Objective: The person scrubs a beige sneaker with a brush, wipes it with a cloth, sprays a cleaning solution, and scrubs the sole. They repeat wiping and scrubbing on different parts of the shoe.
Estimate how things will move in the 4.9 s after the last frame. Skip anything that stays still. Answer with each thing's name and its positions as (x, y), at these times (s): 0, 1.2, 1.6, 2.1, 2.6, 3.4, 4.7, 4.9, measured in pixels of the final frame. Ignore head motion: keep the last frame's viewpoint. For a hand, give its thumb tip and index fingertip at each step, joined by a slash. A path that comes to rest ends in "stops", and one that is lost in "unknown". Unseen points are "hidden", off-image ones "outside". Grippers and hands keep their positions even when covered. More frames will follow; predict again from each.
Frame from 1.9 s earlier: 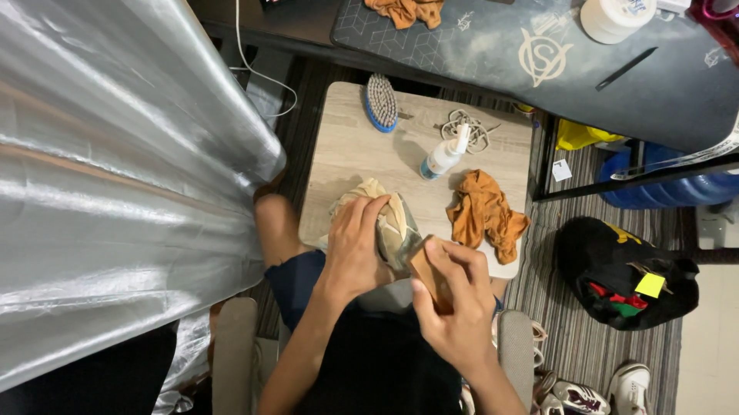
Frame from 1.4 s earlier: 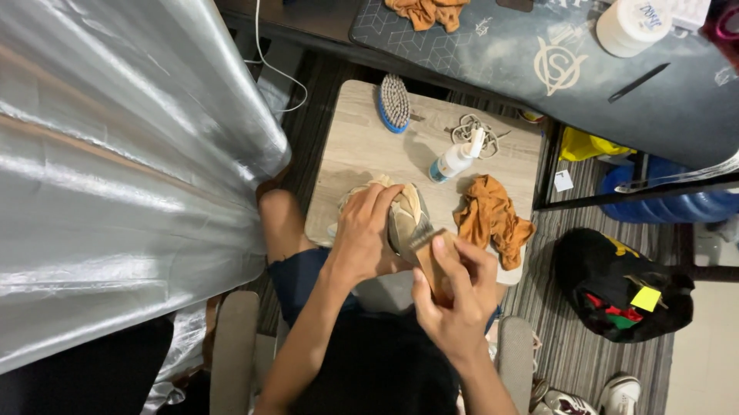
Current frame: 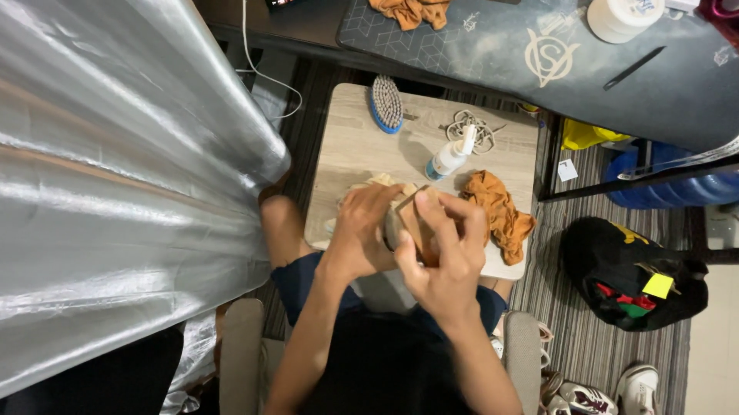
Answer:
beige sneaker: (387, 211) (380, 206) (383, 208) (382, 204) (376, 200) (375, 198) (367, 172) (366, 169)
wooden scrub brush: (418, 225) (398, 233) (419, 257) (407, 233) (408, 216) (404, 213) (393, 182) (406, 188)
left hand: (409, 252)/(404, 187) (390, 248)/(394, 184) (397, 255)/(384, 175) (394, 249)/(392, 181) (404, 230)/(402, 186) (395, 250)/(393, 186) (385, 211)/(369, 140) (384, 200)/(361, 141)
right hand: (408, 227)/(423, 195) (387, 234)/(400, 206) (400, 262)/(416, 244) (392, 237)/(405, 205) (400, 217)/(406, 183) (392, 215)/(404, 181) (377, 188)/(393, 164) (393, 192)/(408, 170)

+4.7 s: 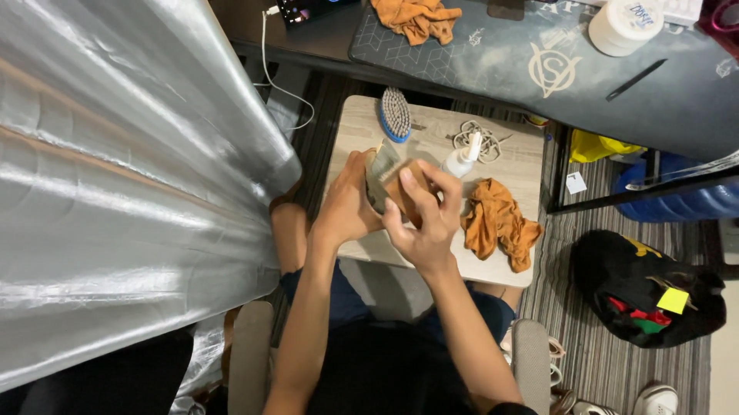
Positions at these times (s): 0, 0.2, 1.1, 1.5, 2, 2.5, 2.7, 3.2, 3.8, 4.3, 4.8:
beige sneaker: (380, 182) (379, 180) (385, 184) (387, 180) (388, 184) (397, 193) (408, 197) (419, 204) (407, 196) (419, 199) (417, 205)
wooden scrub brush: (405, 191) (418, 198) (413, 213) (416, 210) (418, 198) (432, 226) (446, 221) (457, 234) (450, 229) (458, 236) (456, 239)
left hand: (397, 220)/(382, 152) (395, 210)/(374, 153) (402, 219)/(387, 153) (398, 218)/(382, 155) (402, 219)/(392, 156) (408, 230)/(397, 164) (417, 232)/(405, 177) (426, 246)/(413, 173) (420, 233)/(398, 172) (425, 236)/(416, 168) (427, 240)/(414, 172)
right hand: (390, 197)/(405, 174) (405, 202)/(420, 181) (400, 215)/(411, 201) (401, 210)/(410, 199) (398, 201)/(414, 185) (411, 229)/(433, 220) (420, 226)/(452, 217) (438, 239)/(466, 225) (432, 229)/(454, 212) (444, 238)/(469, 224) (439, 244)/(464, 232)

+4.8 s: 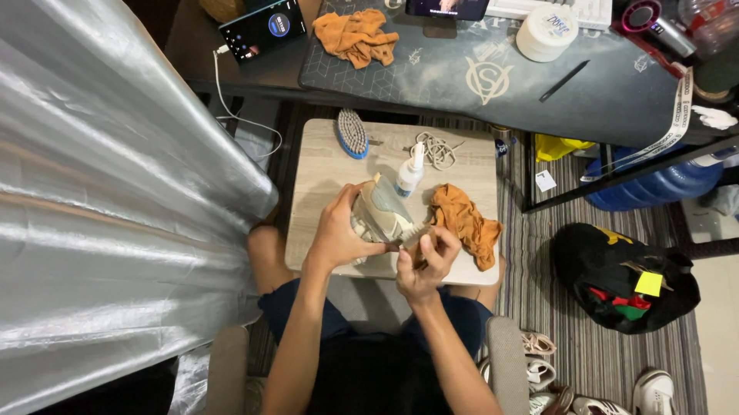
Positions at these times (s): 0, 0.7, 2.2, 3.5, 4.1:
beige sneaker: (379, 216) (401, 223) (399, 243) (345, 221) (347, 221)
wooden scrub brush: (418, 244) (442, 244) (453, 288) (392, 244) (397, 259)
left hand: (392, 248)/(372, 185) (404, 264)/(396, 195) (406, 262)/(388, 219) (355, 230)/(346, 229) (354, 230)/(343, 228)
right hand: (403, 251)/(424, 236) (427, 252)/(453, 236) (468, 283)/(481, 264) (387, 246)/(402, 234) (393, 261)/(406, 249)

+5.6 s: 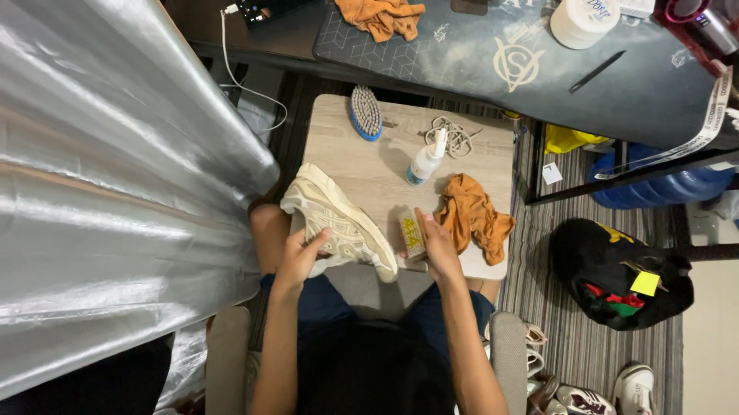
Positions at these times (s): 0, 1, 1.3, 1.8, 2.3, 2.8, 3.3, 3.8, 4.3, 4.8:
beige sneaker: (338, 224) (348, 241) (348, 242) (330, 265) (323, 247) (329, 258) (355, 275) (327, 271) (343, 291) (334, 277)
wooden scrub brush: (412, 234) (402, 220) stops
orange cloth: (475, 217) (463, 230) (429, 256) (392, 269) (400, 277) (414, 304) (430, 274) (382, 278) (398, 289) (403, 276)
left hand: (334, 226)/(332, 231) (347, 263)/(351, 234) (353, 267)/(361, 245) (368, 262)/(376, 255) (350, 255)/(356, 250) (345, 257)/(356, 250) (365, 250)/(366, 252) (334, 236)/(350, 246) (336, 246)/(355, 252) (302, 241)/(320, 247)
right hand: (428, 212)/(413, 215) (463, 243)/(467, 234) (424, 261)/(430, 260) (399, 276)/(383, 261) (409, 309)/(397, 279) (418, 331)/(408, 321) (460, 289)/(415, 296) (395, 331)/(373, 325) (374, 322)/(375, 306) (398, 280)/(397, 275)

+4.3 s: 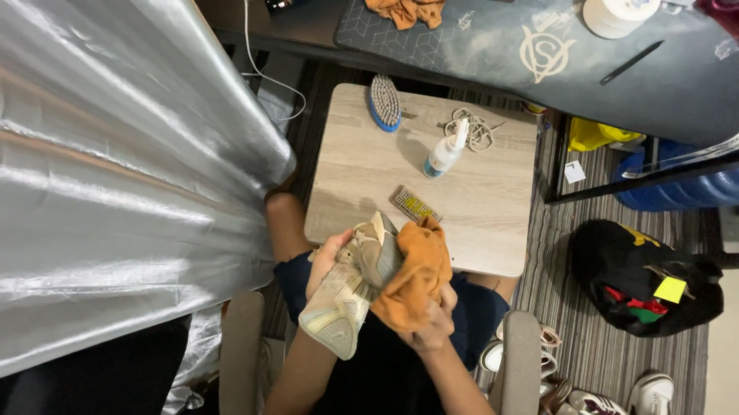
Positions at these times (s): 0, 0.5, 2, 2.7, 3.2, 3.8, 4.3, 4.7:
beige sneaker: (358, 277) (350, 263) (382, 272) (392, 283) (387, 287) (365, 266) stops
orange cloth: (416, 274) (420, 262) (460, 255) (483, 268) (454, 265) (480, 245) (487, 213) (482, 214)
left hand: (353, 232)/(372, 239) (320, 226)/(337, 233) (369, 224)/(387, 229) (384, 234)/(405, 235) (391, 240)/(413, 240) (354, 224)/(375, 232) (344, 226)/(358, 232) (351, 226)/(363, 232)
right hand: (389, 308)/(391, 292) (415, 267)/(414, 262) (461, 294)/(449, 284) (479, 276)/(477, 280) (459, 272)/(459, 279) (487, 227)/(512, 232) (500, 232)/(498, 226) (478, 193)/(485, 172)

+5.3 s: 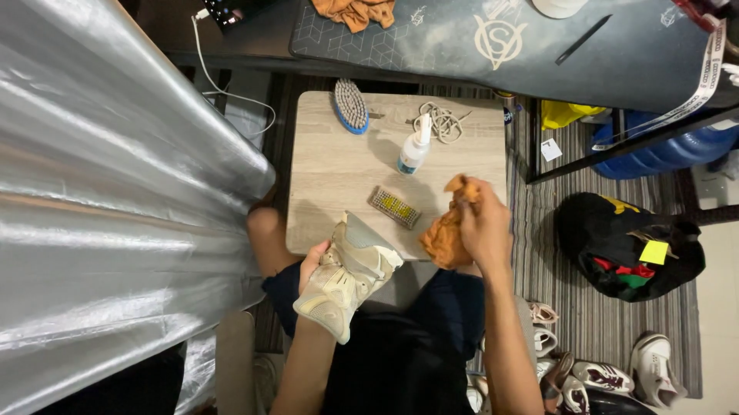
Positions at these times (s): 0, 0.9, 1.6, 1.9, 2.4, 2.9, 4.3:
beige sneaker: (350, 272) (344, 283) (336, 263) (344, 252) (365, 268) (354, 270) (371, 241)
orange cloth: (451, 227) (386, 287) (389, 294) (385, 281) (455, 260) (460, 182) (456, 190)
left hand: (335, 228)/(360, 233) (364, 231)/(380, 236) (378, 241)/(385, 248) (368, 239)/(387, 250) (339, 262)/(369, 250) (314, 264)/(356, 247) (339, 275)/(328, 234)
right hand: (463, 201)/(462, 181) (376, 257)/(378, 255) (373, 234)/(384, 257) (385, 209)/(390, 234) (469, 205)/(465, 211) (449, 206)/(490, 181) (422, 232)/(403, 209)

